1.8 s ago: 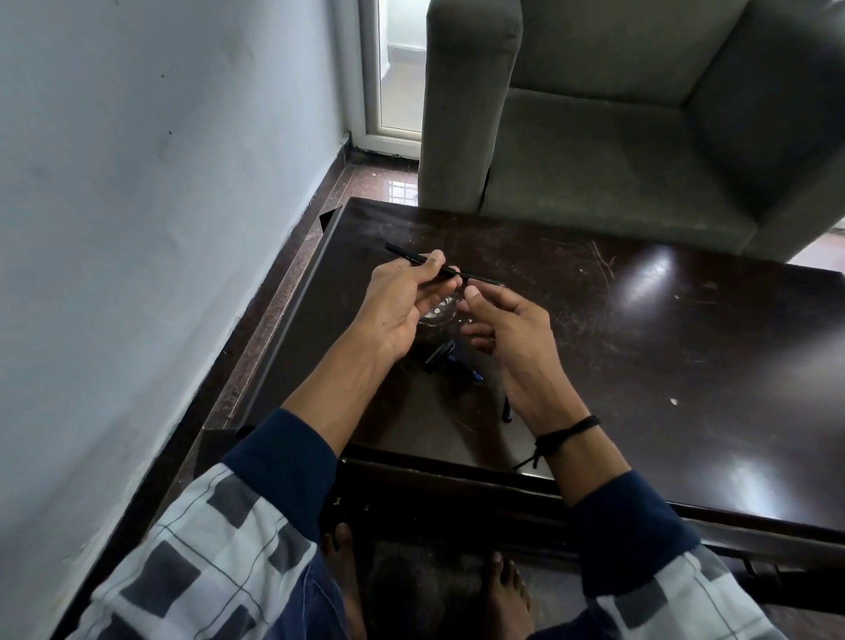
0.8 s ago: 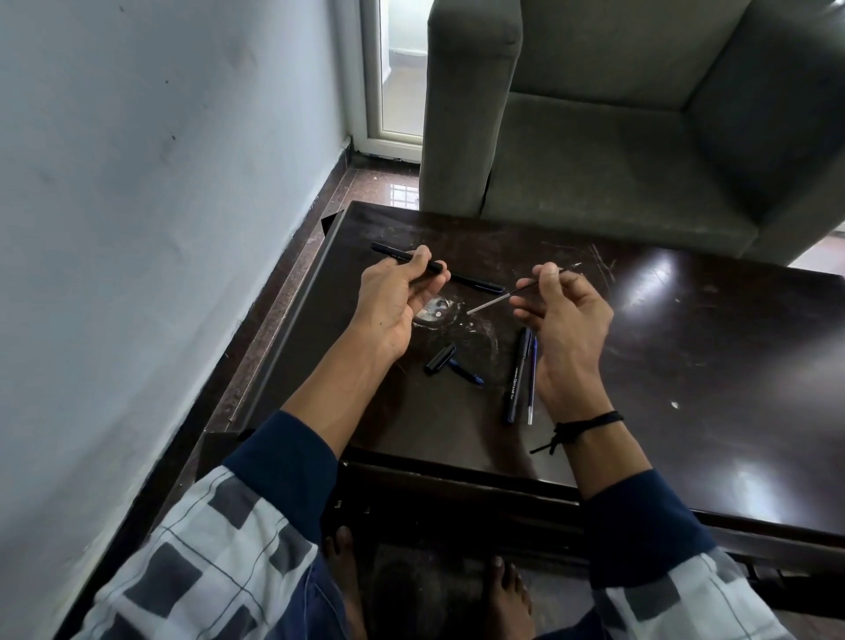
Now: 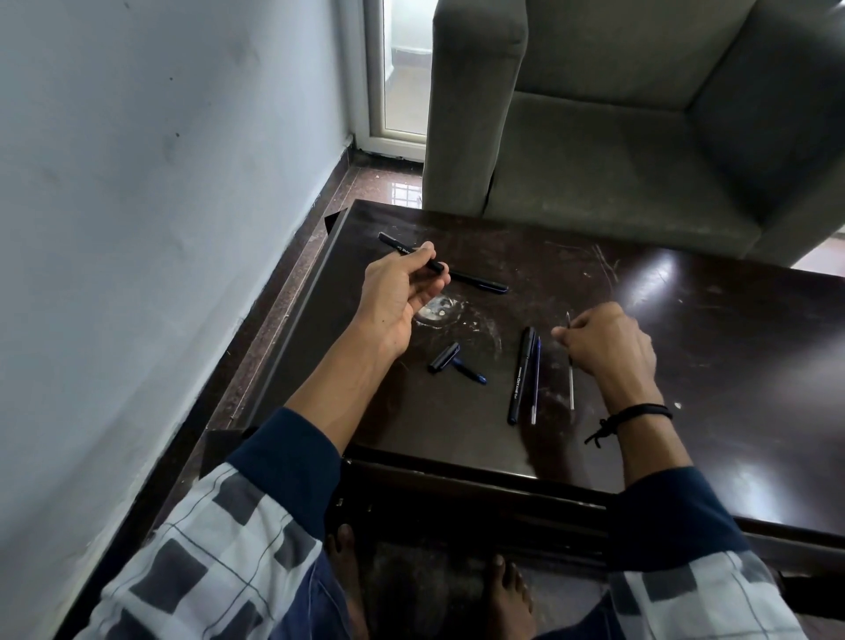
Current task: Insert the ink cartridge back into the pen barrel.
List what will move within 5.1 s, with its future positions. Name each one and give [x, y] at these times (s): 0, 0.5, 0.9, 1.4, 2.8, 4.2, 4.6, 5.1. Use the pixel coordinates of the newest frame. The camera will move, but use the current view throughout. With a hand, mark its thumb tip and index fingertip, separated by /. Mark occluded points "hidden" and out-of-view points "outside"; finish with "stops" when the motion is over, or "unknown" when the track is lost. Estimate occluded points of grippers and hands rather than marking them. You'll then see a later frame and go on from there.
black pen barrel: [413, 255] [370, 234] [364, 231] [368, 233] [437, 265] [417, 264] [428, 269] [430, 271]
blue ink cartridge: hidden [380, 346] [380, 346] [403, 350] hidden [456, 303] stops
left hand: [431, 252]/[437, 258] [391, 231]/[396, 237] [386, 227]/[391, 235] [389, 229]/[394, 236] [455, 272]/[461, 272] [436, 278]/[442, 273] [448, 282]/[452, 278] [450, 282]/[453, 280]
right hand: [556, 329]/[569, 333] [523, 319]/[527, 325] [393, 387]/[375, 360] [400, 381]/[393, 368] [471, 298]/[475, 297] [462, 318]/[465, 310] stops

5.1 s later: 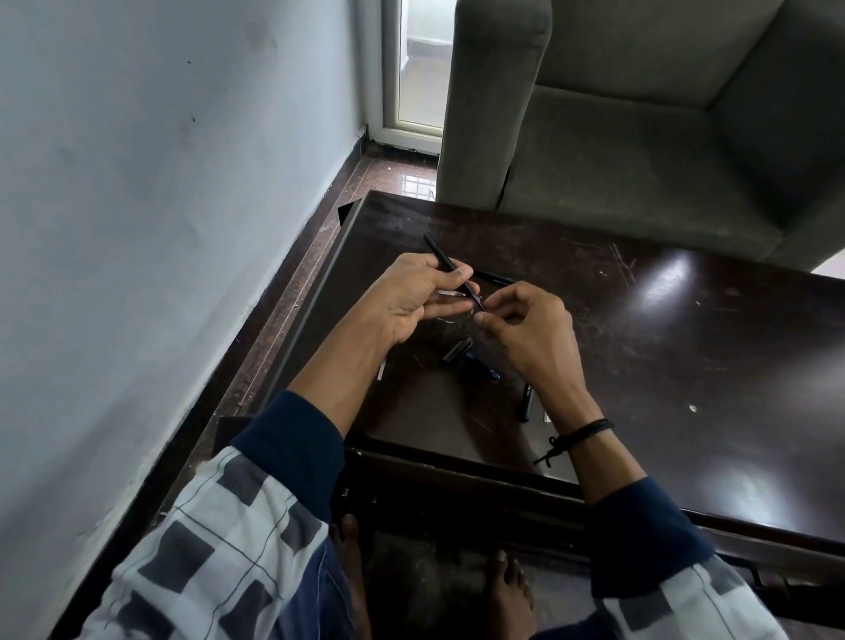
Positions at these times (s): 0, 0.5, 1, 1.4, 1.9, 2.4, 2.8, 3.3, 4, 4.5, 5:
black pen barrel: [448, 264] [435, 254] [430, 250] [435, 252] [445, 258] [445, 261] [456, 265] stops
blue pen tip section: [485, 368] [476, 363] [504, 322] [496, 322] [494, 320] [493, 309] [488, 303] [486, 300] [492, 305] stops
left hand: [468, 276]/[471, 274] [454, 265]/[457, 265] [451, 262]/[453, 260] [453, 265]/[457, 263] [466, 270]/[467, 267] [466, 270]/[469, 268] [476, 276]/[477, 274] stops
right hand: [475, 315]/[487, 306] [474, 368]/[480, 354] [503, 332]/[502, 318] [495, 330]/[492, 317] [496, 325]/[490, 311] [498, 314]/[490, 297] [494, 310]/[492, 297] [491, 306]/[493, 297] [487, 314]/[495, 298] [494, 310]/[499, 302] [493, 310]/[497, 306]

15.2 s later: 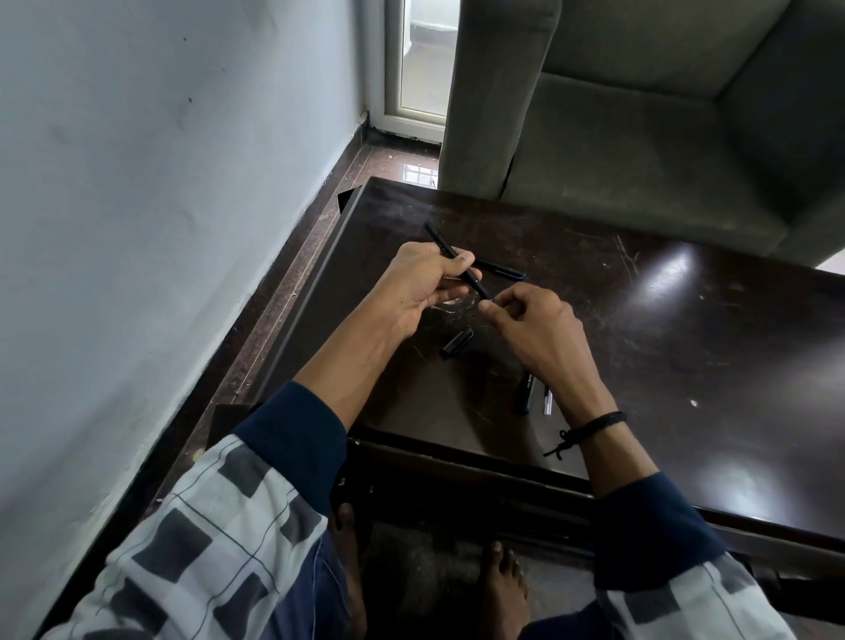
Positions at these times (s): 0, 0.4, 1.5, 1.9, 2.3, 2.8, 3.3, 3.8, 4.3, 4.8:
black pen barrel: [453, 257] [451, 254] [454, 254] [456, 257] [430, 240] [431, 239] [456, 255] [464, 255] [464, 255] [468, 273]
blue pen tip section: [488, 298] [486, 305] [484, 296] [485, 297] [470, 282] [470, 282] hidden hidden hidden hidden
black pen cap: [457, 343] [457, 343] [457, 343] [457, 343] [455, 343] [488, 304] [485, 298] [495, 292] [497, 286] [504, 286]
left hand: [468, 261]/[472, 259] [466, 255]/[470, 259] [466, 258]/[472, 259] [471, 261]/[474, 263] [440, 233]/[446, 235] [443, 236]/[447, 236] [469, 257]/[473, 256] [481, 264]/[482, 263] [474, 253]/[476, 252] [404, 233]/[404, 216]
right hand: [483, 299]/[493, 305] [478, 310]/[490, 313] [487, 296]/[491, 308] [487, 296]/[489, 309] [470, 345]/[457, 321] [492, 313]/[494, 302] [488, 306]/[491, 298] [503, 304]/[506, 295] [505, 295]/[507, 291] [514, 293]/[515, 289]

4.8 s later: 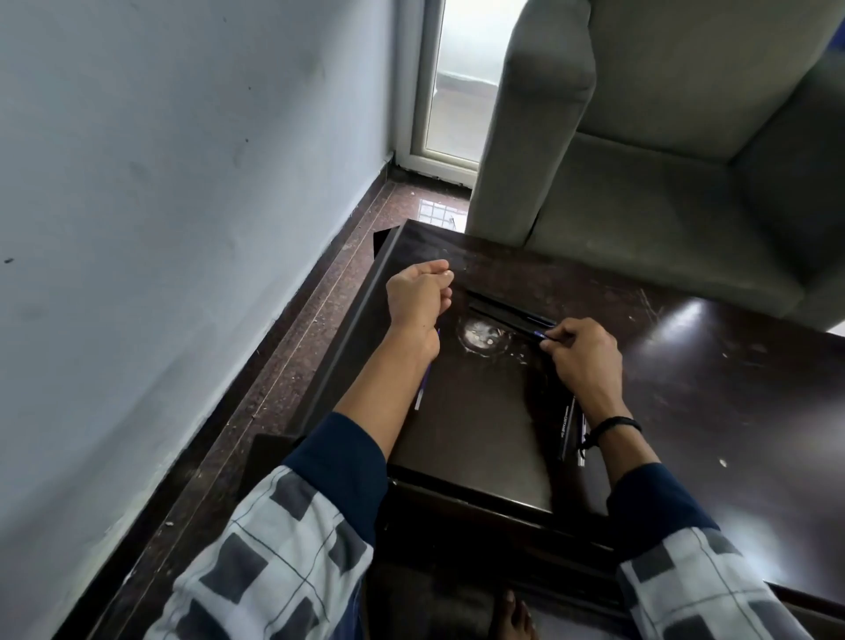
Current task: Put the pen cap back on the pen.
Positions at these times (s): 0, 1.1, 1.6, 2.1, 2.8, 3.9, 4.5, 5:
black pen: [565, 430] [565, 430] [565, 430] [565, 430] [565, 430] [558, 387] [561, 389] [543, 355]
black pen cap: hidden [571, 377] hidden hidden hidden [535, 340] [513, 323] [510, 323]
left hand: [449, 280]/[449, 264] [462, 287]/[465, 274] [466, 289]/[470, 277] [464, 287]/[468, 276] [464, 287]/[468, 276] [528, 342]/[530, 334] [524, 335]/[529, 331] [522, 336]/[525, 333]
right hand: [547, 342]/[547, 338] [567, 389]/[581, 395] [556, 342]/[556, 332] [553, 325]/[549, 326] [557, 326]/[553, 329] [551, 361]/[533, 351] [535, 351]/[533, 345] [535, 346]/[529, 343]

